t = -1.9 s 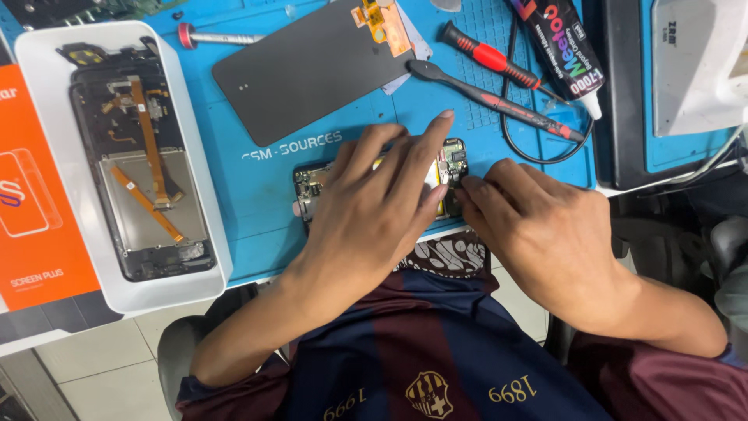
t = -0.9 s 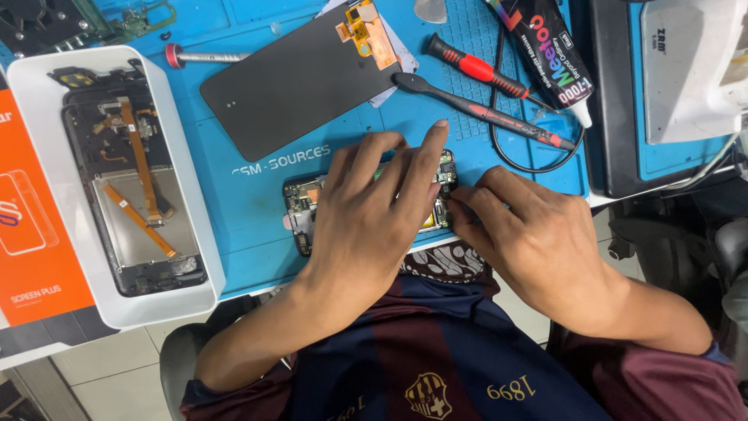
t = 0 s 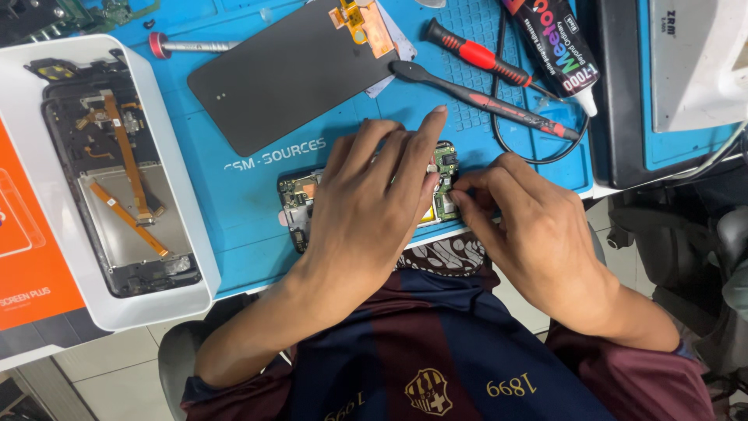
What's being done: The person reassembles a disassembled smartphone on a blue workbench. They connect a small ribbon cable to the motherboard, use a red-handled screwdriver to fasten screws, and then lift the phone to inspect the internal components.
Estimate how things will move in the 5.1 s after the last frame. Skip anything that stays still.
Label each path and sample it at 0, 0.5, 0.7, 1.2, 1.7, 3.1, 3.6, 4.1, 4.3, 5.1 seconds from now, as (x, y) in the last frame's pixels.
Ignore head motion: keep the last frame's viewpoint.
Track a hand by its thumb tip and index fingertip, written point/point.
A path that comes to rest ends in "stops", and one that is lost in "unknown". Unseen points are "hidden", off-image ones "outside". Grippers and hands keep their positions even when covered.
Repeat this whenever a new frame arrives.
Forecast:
left hand: (436, 179)/(437, 110) (433, 174)/(433, 103) (432, 168)/(434, 103) (423, 174)/(438, 119) (428, 165)/(435, 115) (415, 186)/(442, 128) (418, 191)/(455, 127) (432, 192)/(440, 107) (430, 193)/(442, 110) (420, 196)/(442, 125)
right hand: (458, 205)/(469, 190) (455, 211)/(460, 189) (454, 209)/(459, 185) (454, 213)/(461, 196) (453, 210)/(465, 194) (472, 184)/(454, 161) (472, 184)/(454, 161) (468, 182)/(444, 156) (482, 187)/(440, 152) (480, 194)/(450, 164)

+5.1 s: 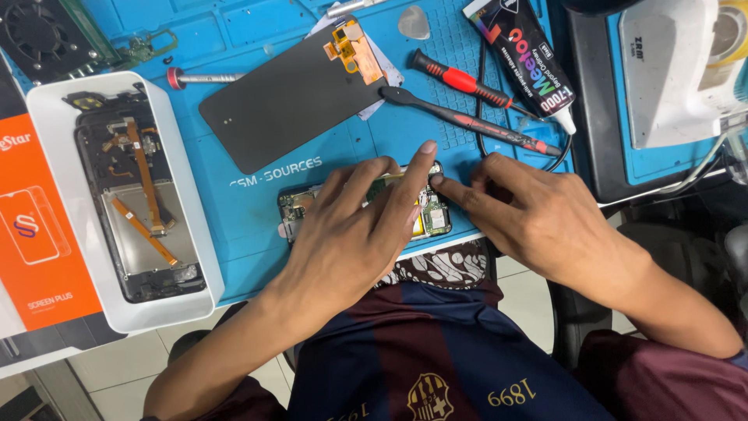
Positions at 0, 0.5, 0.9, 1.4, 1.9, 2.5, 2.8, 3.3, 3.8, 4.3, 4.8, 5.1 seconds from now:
left hand: (412, 211)/(425, 147) (410, 229)/(438, 189) (419, 254)/(453, 214) (431, 257)/(462, 229) (421, 255)/(445, 222) (422, 242)/(441, 210) (425, 249)/(434, 208) (421, 232)/(397, 163) (426, 222)/(411, 152) (427, 221)/(414, 153) (420, 223)/(393, 144) (425, 234)/(405, 168)
right hand: (471, 210)/(439, 182) (475, 207)/(452, 185) (480, 200)/(439, 180) (484, 206)/(444, 185) (482, 205)/(445, 183) (471, 210)/(461, 193) (474, 201)/(458, 194) (459, 206)/(442, 195) (474, 198)/(441, 193) (471, 203)/(439, 192) (472, 202)/(440, 192) (484, 188)/(447, 178)

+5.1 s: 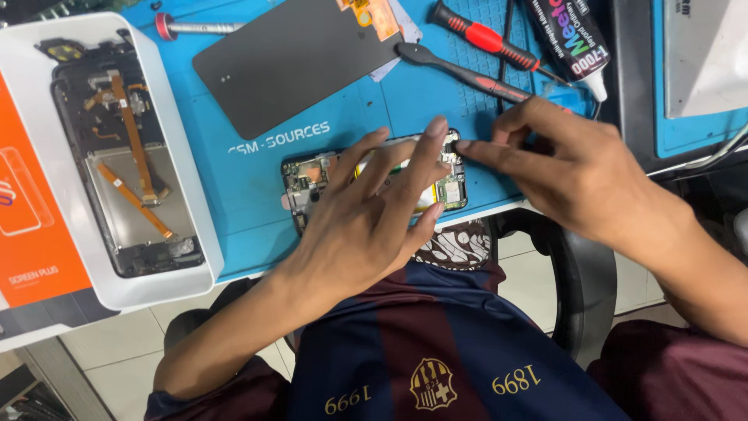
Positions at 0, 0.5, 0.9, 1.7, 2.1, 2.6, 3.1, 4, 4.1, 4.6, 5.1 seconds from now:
left hand: (441, 205)/(429, 129) (429, 204)/(448, 172) (426, 205)/(445, 165) (436, 214)/(456, 177) (430, 211)/(451, 167) (428, 215)/(455, 168) (438, 218)/(461, 171) (433, 208)/(445, 158) (432, 208)/(446, 160) (430, 204)/(438, 143) (418, 189)/(417, 113)
right hand: (504, 158)/(467, 146) (513, 178)/(464, 146) (493, 187)/(477, 169) (508, 160)/(462, 135) (493, 154)/(452, 130) (501, 165)/(454, 136) (509, 162)/(455, 136) (501, 177)/(466, 151) (502, 178)/(465, 152) (510, 176)/(470, 149) (503, 175)/(458, 145)

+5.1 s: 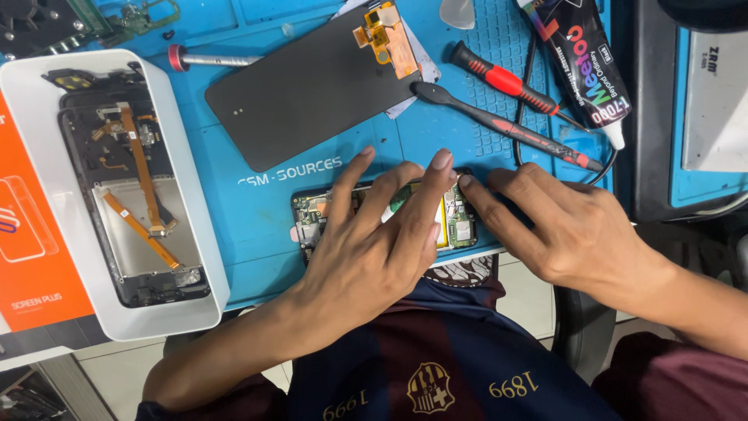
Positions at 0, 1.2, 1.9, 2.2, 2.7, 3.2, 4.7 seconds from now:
left hand: (426, 220)/(433, 154) (430, 222)/(415, 148) (429, 224)/(416, 148) (433, 224)/(421, 151) (433, 222)/(420, 151) (434, 223)/(418, 151) (432, 231)/(418, 156)
right hand: (511, 206)/(469, 176) (491, 198)/(464, 180) (485, 207)/(467, 180) (480, 201)/(473, 183) (470, 215)/(478, 191) (479, 212)/(479, 194) (501, 194)/(480, 176)

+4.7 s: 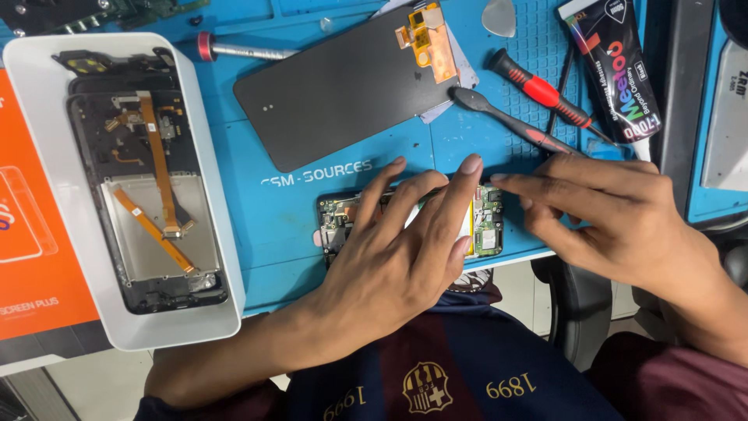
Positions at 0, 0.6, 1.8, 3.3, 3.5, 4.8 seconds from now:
left hand: (462, 237)/(465, 162) (463, 234)/(467, 162) (465, 241)/(481, 194) (464, 223)/(481, 186) (469, 227)/(477, 191) (474, 252)/(477, 190)
right hand: (530, 200)/(511, 181) (512, 210)/(492, 178) (524, 218)/(505, 198) (506, 221)/(510, 182) (507, 227)/(512, 180) (509, 189)/(514, 173)

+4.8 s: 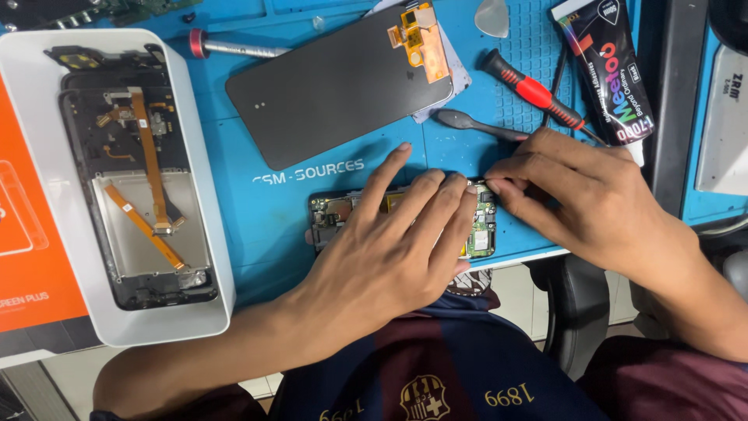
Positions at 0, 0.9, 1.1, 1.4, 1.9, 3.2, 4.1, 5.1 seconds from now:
opened smartphone with yellow-edged battery: (402, 226) (402, 228) (406, 245) (414, 269) (422, 266) (561, 235) (523, 218) (561, 231)
left hand: (461, 253)/(463, 191) (405, 241)/(450, 156) (406, 247)/(473, 193) (425, 296)/(459, 255) outside outside/(574, 206) (492, 405)/(387, 272) (499, 400)/(424, 310)
right hand: (495, 191)/(500, 175) (495, 231)/(490, 167) (507, 240)/(511, 194) (520, 268)/(524, 245) (559, 322)/(608, 364) (491, 366)/(537, 313) (530, 338)/(542, 226) (516, 333)/(543, 255)

